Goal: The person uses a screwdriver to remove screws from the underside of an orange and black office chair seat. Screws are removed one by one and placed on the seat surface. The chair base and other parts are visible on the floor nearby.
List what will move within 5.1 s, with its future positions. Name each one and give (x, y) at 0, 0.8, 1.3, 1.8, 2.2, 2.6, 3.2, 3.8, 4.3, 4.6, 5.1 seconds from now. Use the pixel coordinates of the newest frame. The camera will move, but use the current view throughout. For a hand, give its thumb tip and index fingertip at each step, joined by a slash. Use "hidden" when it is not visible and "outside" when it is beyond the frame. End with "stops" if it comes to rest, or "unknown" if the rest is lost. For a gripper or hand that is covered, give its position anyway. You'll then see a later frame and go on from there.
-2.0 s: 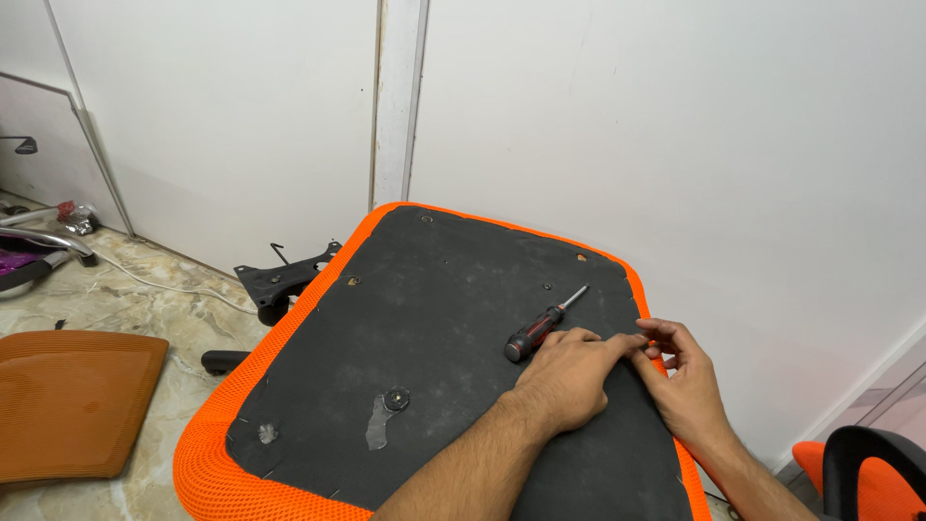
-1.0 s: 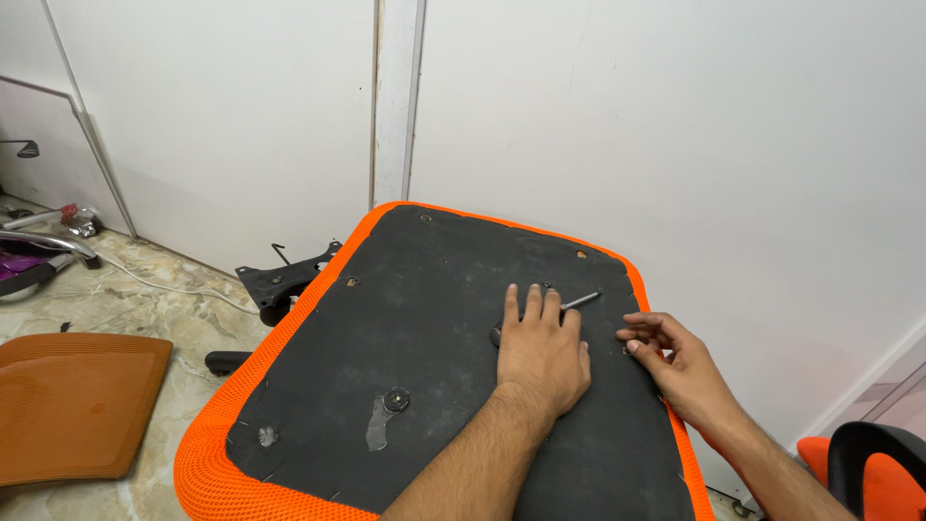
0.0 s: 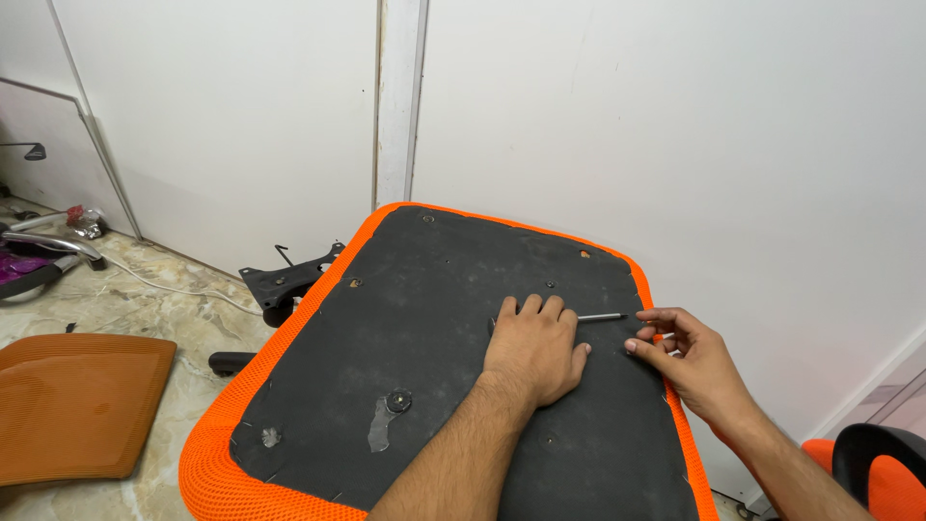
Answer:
red and black screwdriver: (564, 321) (567, 316) (559, 316) (560, 316) (559, 317) (560, 317) (556, 317) (559, 316) (560, 318) (555, 322) (547, 331)
left hand: (584, 348)/(557, 329) (587, 340)/(550, 344) (586, 334)/(548, 342) (574, 335)/(543, 338) (572, 338)/(544, 338) (571, 339)/(546, 337) (565, 340)/(543, 339) (568, 341)/(547, 334) (573, 339)/(552, 332) (577, 343)/(569, 326) (564, 351)/(558, 350)
right hand: (631, 345)/(636, 324) (635, 350)/(638, 323) (628, 346)/(645, 316) (633, 345)/(654, 300) (637, 346)/(665, 294) (629, 341)/(654, 299) (627, 346)/(637, 308) (627, 349)/(630, 312) (630, 341)/(635, 312) (627, 343)/(635, 315) (625, 346)/(636, 321)

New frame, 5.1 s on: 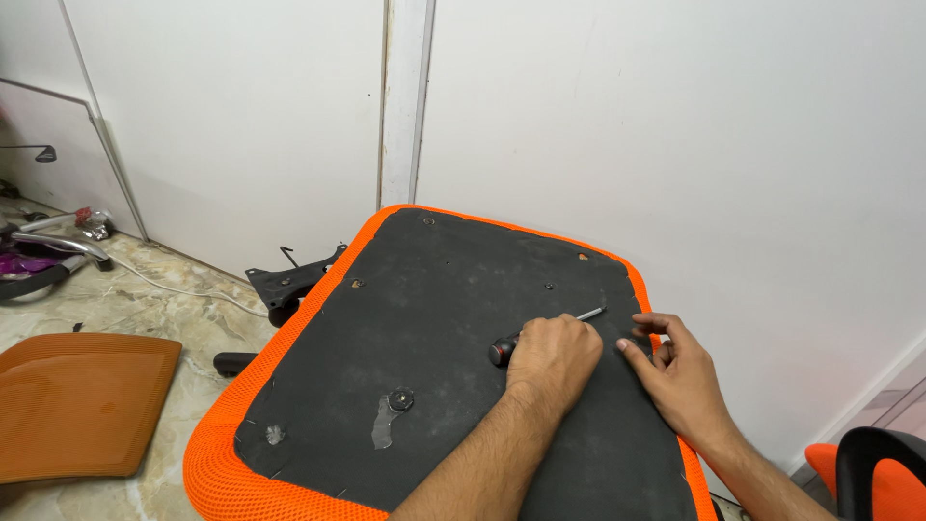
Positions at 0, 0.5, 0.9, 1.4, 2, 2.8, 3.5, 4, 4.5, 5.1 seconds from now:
red and black screwdriver: (548, 334) (551, 333) (550, 331) (550, 331) (550, 331) (550, 331) (550, 331) (548, 331) (566, 350) (563, 349)
left hand: (565, 354)/(559, 353) (580, 358)/(566, 366) (621, 385)/(582, 382) (649, 361)/(619, 362) (650, 372)/(595, 392) (625, 380)/(623, 362) (623, 383)/(618, 359) (620, 386)/(606, 343) (621, 400)/(589, 356) (614, 381)/(576, 377)

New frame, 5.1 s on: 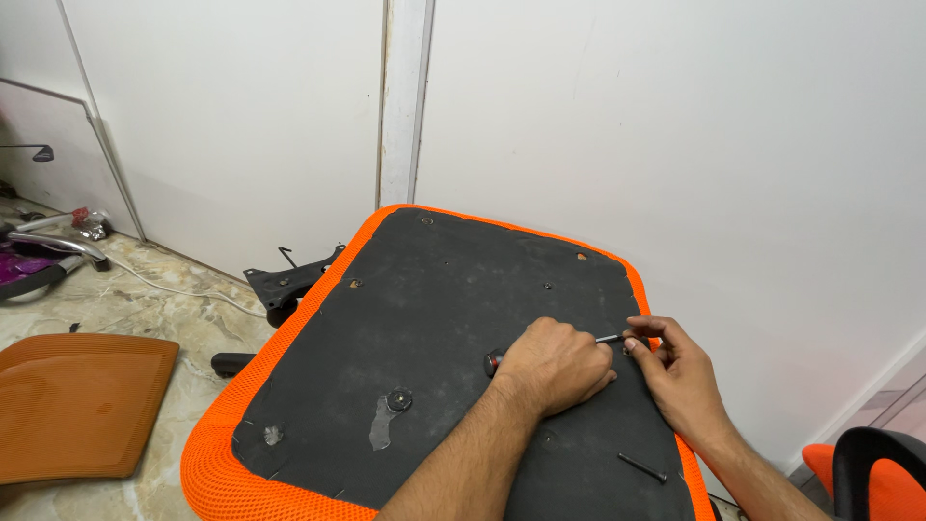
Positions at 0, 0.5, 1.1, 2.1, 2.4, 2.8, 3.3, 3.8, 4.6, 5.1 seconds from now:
red and black screwdriver: (560, 349) (558, 349) (560, 347) (567, 360) (551, 332) (549, 330) (527, 328) (524, 322) stops
left hand: (611, 381)/(573, 377) (610, 378)/(578, 371) (576, 408)/(591, 390) (641, 477)/(623, 460) (582, 386)/(575, 381) (569, 362)/(560, 350) (573, 358)/(565, 321) (566, 333)/(550, 312) (555, 332)/(535, 311) (560, 338)/(537, 318)
right hand: (629, 346)/(628, 324) (629, 348)/(633, 324) (623, 351)/(623, 340) (624, 340)/(627, 323) (625, 344)/(628, 328) (621, 351)/(625, 339) (593, 353)/(596, 333) (622, 342)/(621, 329) stops

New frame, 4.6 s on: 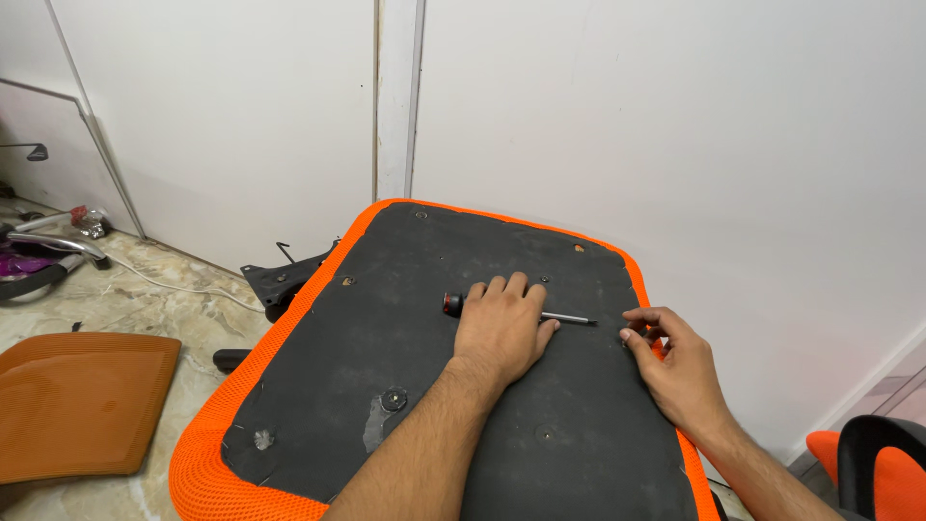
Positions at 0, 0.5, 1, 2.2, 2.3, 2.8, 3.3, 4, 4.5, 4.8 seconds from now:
red and black screwdriver: (519, 311) (517, 310) (517, 311) (517, 311) (516, 310) (527, 334) (520, 338) (519, 339) (518, 338) (528, 308)
left hand: (553, 326)/(532, 304) (558, 332)/(535, 312) (558, 334)/(532, 315) (557, 349)/(534, 328) (556, 353)/(533, 331) (555, 360)/(539, 343) (549, 351)/(533, 327) (551, 358)/(539, 337) (551, 355)/(544, 329) (557, 314)/(555, 282)
right hand: (624, 335)/(625, 321) (616, 337)/(623, 325) (624, 336)/(626, 326) (567, 356)/(563, 346) (570, 353)/(565, 339) (566, 362)/(564, 346) (562, 367)/(553, 357) (562, 366)/(557, 357) (561, 364)/(555, 340) (563, 365)/(567, 314)

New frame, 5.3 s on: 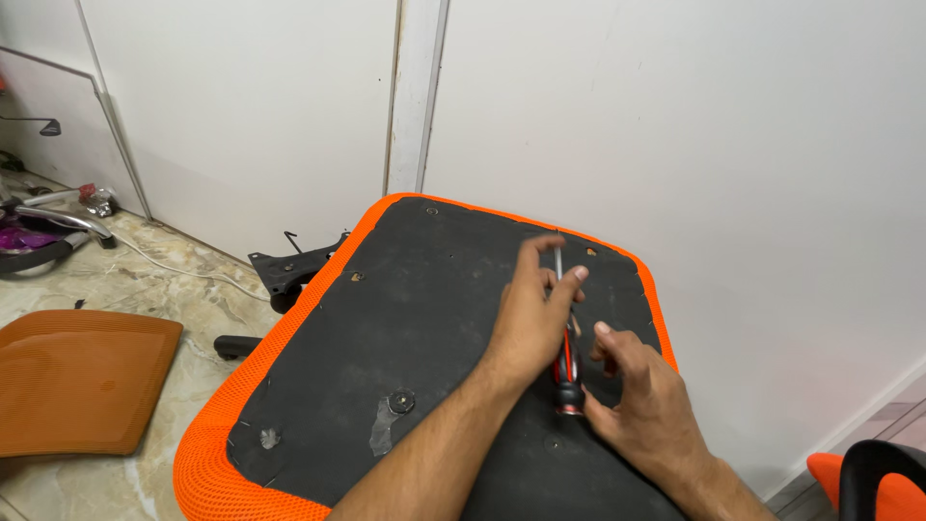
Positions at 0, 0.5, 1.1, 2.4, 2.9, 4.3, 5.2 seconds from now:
red and black screwdriver: (566, 342) (585, 361) (611, 361) (613, 362) (611, 365) (605, 370) (668, 352)
left hand: (584, 271)/(564, 245) (589, 290)/(599, 280) (596, 288)/(574, 256) (562, 343)/(566, 315) (578, 375)/(562, 323) (486, 393)/(446, 302) (587, 407)/(582, 329)
right hand: (570, 387)/(604, 323) (584, 379)/(593, 328) (580, 372)/(609, 315) (575, 363)/(601, 321) (575, 366)/(592, 317) (566, 378)/(584, 340) (636, 344)/(649, 322)

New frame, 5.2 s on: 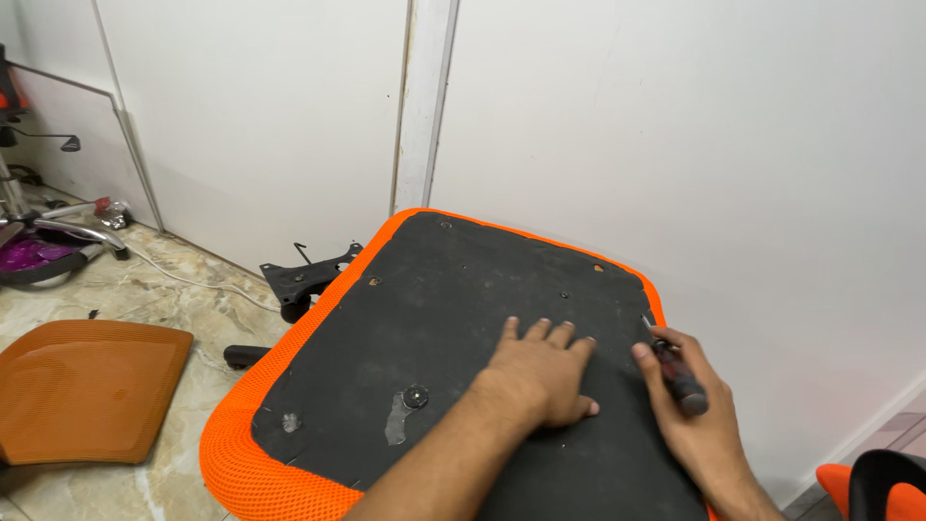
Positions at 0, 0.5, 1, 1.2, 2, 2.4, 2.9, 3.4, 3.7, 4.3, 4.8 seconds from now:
red and black screwdriver: (670, 362) (702, 361) (699, 366) (678, 371) (608, 404) (614, 395) (566, 407) (568, 399) (559, 392) (551, 386) (546, 380)
left hand: (592, 414)/(587, 340) (592, 392)/(588, 340) (574, 362)/(573, 361) (576, 346)/(577, 347) (606, 346)/(609, 347) (618, 340)/(618, 339) (618, 352)/(619, 358) (630, 372)/(618, 364) (604, 396)/(611, 361) (575, 390)/(607, 372) (567, 385)/(599, 370)
right hand: (639, 353)/(651, 333) (674, 347)/(679, 330) (697, 336)/(664, 339) (656, 347)/(645, 338) (575, 408)/(596, 363) (603, 396)/(610, 363) (612, 388)/(614, 371) (629, 379)/(632, 357) (635, 367)/(634, 354) (644, 357)/(646, 347) (646, 361)/(645, 349)

